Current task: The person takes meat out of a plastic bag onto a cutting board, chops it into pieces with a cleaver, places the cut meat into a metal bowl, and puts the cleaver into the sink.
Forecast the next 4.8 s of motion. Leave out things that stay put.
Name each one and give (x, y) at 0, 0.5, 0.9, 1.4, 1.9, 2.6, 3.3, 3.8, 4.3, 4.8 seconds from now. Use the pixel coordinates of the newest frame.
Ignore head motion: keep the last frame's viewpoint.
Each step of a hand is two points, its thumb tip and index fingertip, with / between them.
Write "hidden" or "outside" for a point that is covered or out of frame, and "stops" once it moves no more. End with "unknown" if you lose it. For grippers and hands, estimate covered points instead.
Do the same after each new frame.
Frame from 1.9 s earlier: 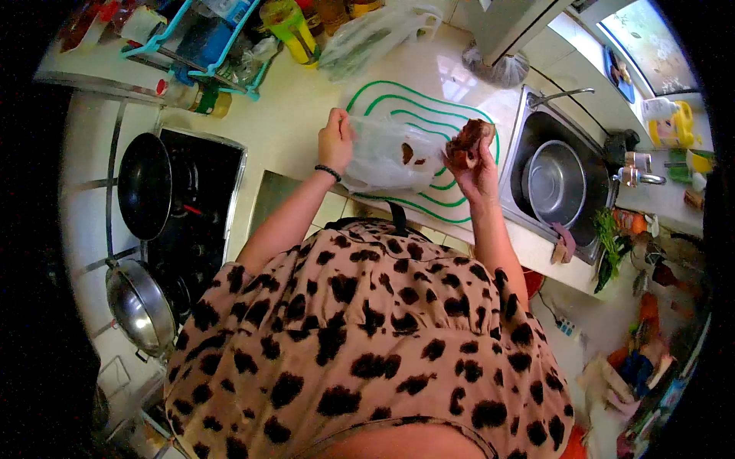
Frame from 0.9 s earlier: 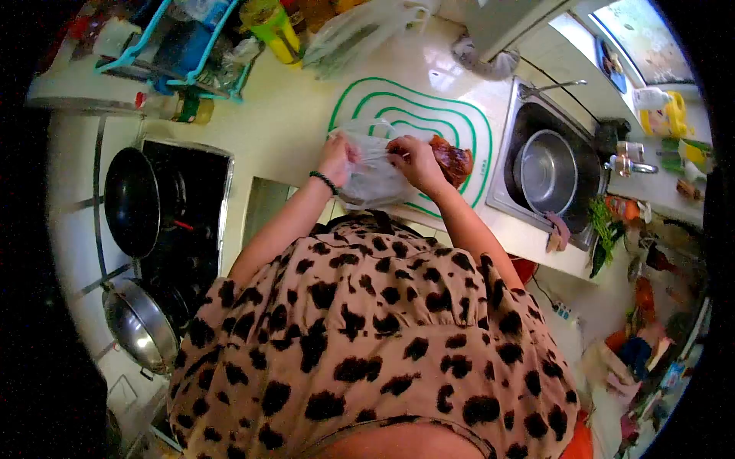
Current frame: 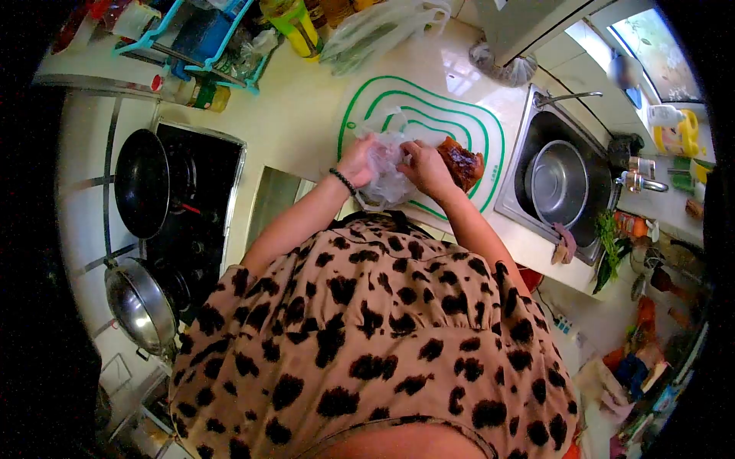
clear plastic bag: (386, 170) (368, 146) (288, 112) stops
brown cooked meat: (461, 163) (461, 163) (460, 162) (463, 162) (474, 185) (458, 168) (447, 156) (433, 169) (421, 147) (418, 149)
steel cleaver: hidden hidden hidden hidden hidden hidden hidden hidden (531, 171) (475, 142)
left hand: (371, 130)/(389, 135) (343, 108)/(357, 109) (278, 92)/(263, 94) (261, 92)/(242, 79) (447, 184)/(463, 165) (430, 183)/(438, 154) (458, 147)/(446, 139) (416, 156)/(446, 146) (420, 138)/(431, 138) (404, 163)/(399, 138)
right hand: (403, 167)/(406, 152) (430, 161)/(437, 157) (473, 156)/(480, 144) (466, 152)/(475, 135) (682, 314)/(686, 311) unknown

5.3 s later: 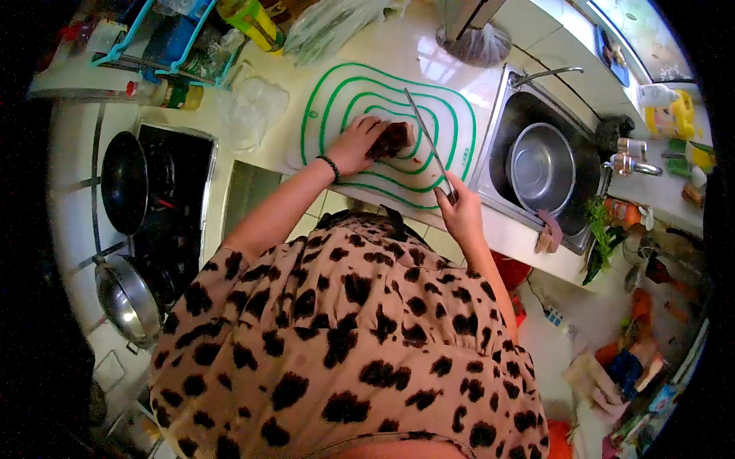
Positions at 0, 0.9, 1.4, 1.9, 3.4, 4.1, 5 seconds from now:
steel cleaver: (430, 143) (430, 148) (414, 140) (412, 126) (398, 128) (387, 119) (410, 123)
left hand: (370, 157)/(386, 123) (377, 126)/(372, 127) (390, 146)/(387, 122) (398, 153)/(400, 132) (397, 153)/(393, 134) (400, 151)/(397, 132) (396, 158)/(393, 134)
right hand: (437, 192)/(445, 174) (442, 193)/(450, 178) (431, 181)/(438, 168) (443, 175)/(438, 156) (440, 177)/(434, 159) (417, 155)/(413, 140) (441, 168)/(440, 157)

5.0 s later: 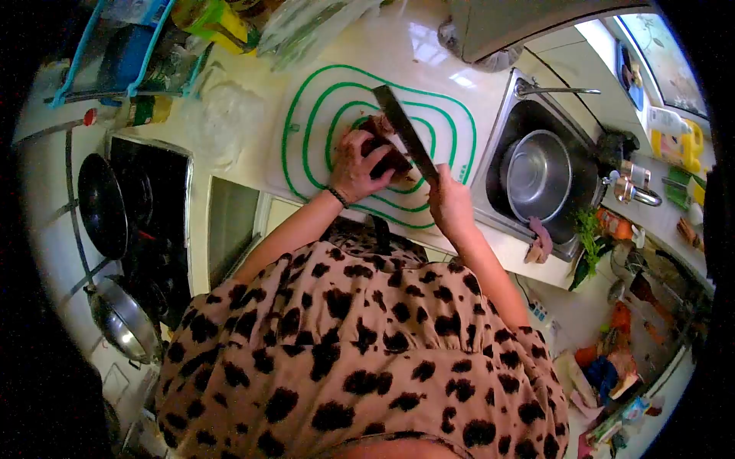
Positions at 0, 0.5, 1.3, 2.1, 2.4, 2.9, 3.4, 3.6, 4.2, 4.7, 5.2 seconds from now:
brown cooked meat: (386, 149) (385, 143) (388, 142) (392, 147) (394, 140) (396, 141) (398, 143) (397, 143) (399, 140) (393, 144) (398, 141)
steel cleaver: (405, 134) (398, 155) (377, 126) (411, 134) (400, 146) (402, 151) (395, 138) (390, 134) (401, 143) (393, 126) (400, 146)
right hand: (436, 184)/(436, 173) (442, 210)/(440, 199) (420, 175)/(416, 158) (438, 181)/(445, 172) (440, 193)/(444, 188) (446, 204)/(443, 193) (440, 189)/(437, 172) (439, 184)/(435, 168) (450, 194)/(445, 176) (431, 169)/(432, 156) (442, 194)/(445, 186)

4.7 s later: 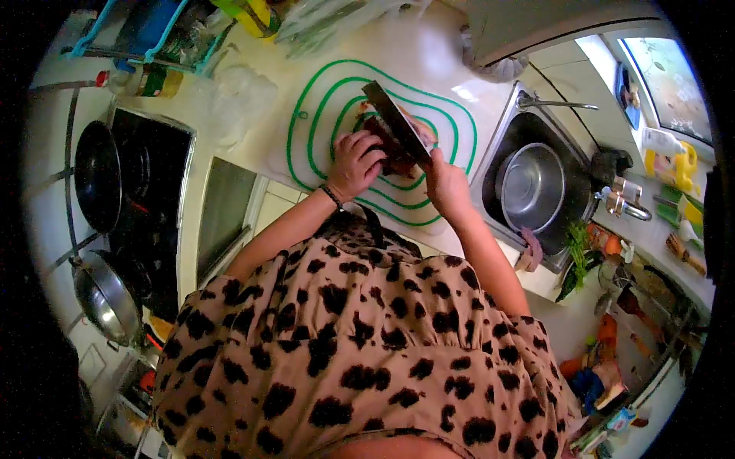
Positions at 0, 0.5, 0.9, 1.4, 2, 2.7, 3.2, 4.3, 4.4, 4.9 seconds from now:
steel cleaver: (397, 124) (403, 143) (396, 149) (403, 149) (391, 135) (381, 126) (384, 123) (404, 141) (399, 148) (400, 147)
right hand: (430, 169)/(433, 157) (440, 193)/(443, 186) (441, 198)/(440, 192) (444, 197)/(449, 190) (432, 178)/(436, 170) (426, 168)/(423, 149) (424, 167)/(424, 154) (437, 187)/(443, 183) (436, 194)/(442, 190) (440, 196)/(442, 188)

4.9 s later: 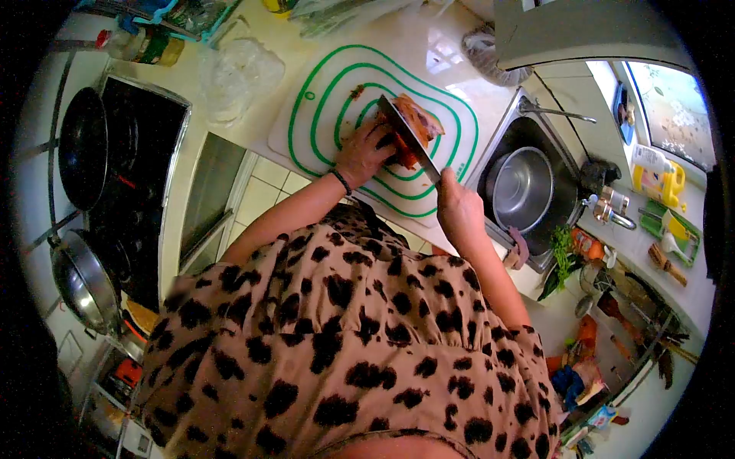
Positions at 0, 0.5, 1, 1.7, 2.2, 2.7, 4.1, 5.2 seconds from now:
steel cleaver: (409, 138) (402, 123) (412, 139) (390, 117) (387, 121) (440, 144) (452, 153) (438, 145)
left hand: (390, 151)/(401, 142) (388, 148)/(395, 143) (385, 150)/(391, 146) (383, 152)/(391, 147) (378, 149)/(387, 137) (383, 137)/(394, 112) (419, 137)/(421, 117) (418, 142)/(428, 131)
right hand: (444, 189)/(447, 181) (439, 173)/(442, 161) (451, 188)/(453, 178) (429, 161)/(431, 149) (426, 173)/(426, 154) (455, 191)/(462, 185) (456, 196)/(466, 192) (455, 200)/(458, 193)

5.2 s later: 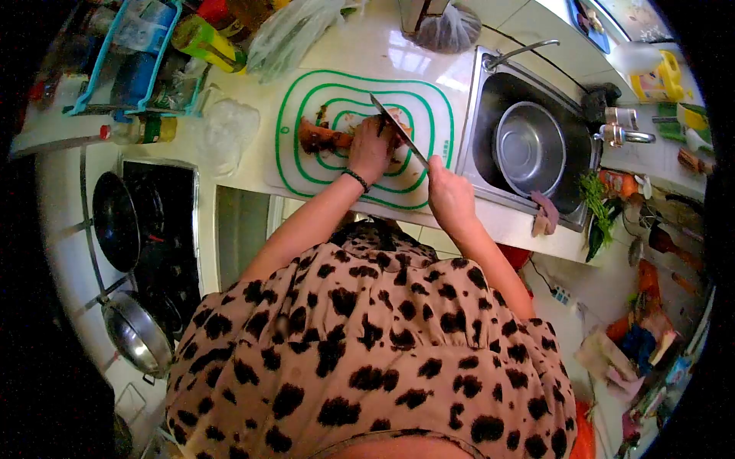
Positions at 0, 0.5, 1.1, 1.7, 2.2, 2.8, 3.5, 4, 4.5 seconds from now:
brown cooked meat: (390, 131) (392, 135) (386, 132) (372, 140) (382, 133) (373, 138) (383, 134) (382, 151) (373, 145)
steel cleaver: (400, 131) (390, 121) (392, 137) (398, 130) (375, 139) (378, 135) (371, 148) (396, 124) (432, 122)
left hand: (391, 137)/(396, 123) (392, 153)/(391, 133) (388, 153)/(386, 134) (377, 162)/(363, 132) (380, 161)/(376, 147) (367, 167)/(359, 147) (371, 172)/(374, 153) (349, 118)/(341, 100) (376, 154)/(374, 132)
right hand: (438, 177)/(438, 170) (422, 165)/(422, 153) (430, 181)/(430, 172) (423, 178)/(430, 170) (416, 185)/(415, 174) (415, 183)/(416, 174) (411, 191)/(405, 173) (418, 177)/(423, 164) (439, 163)/(454, 158)

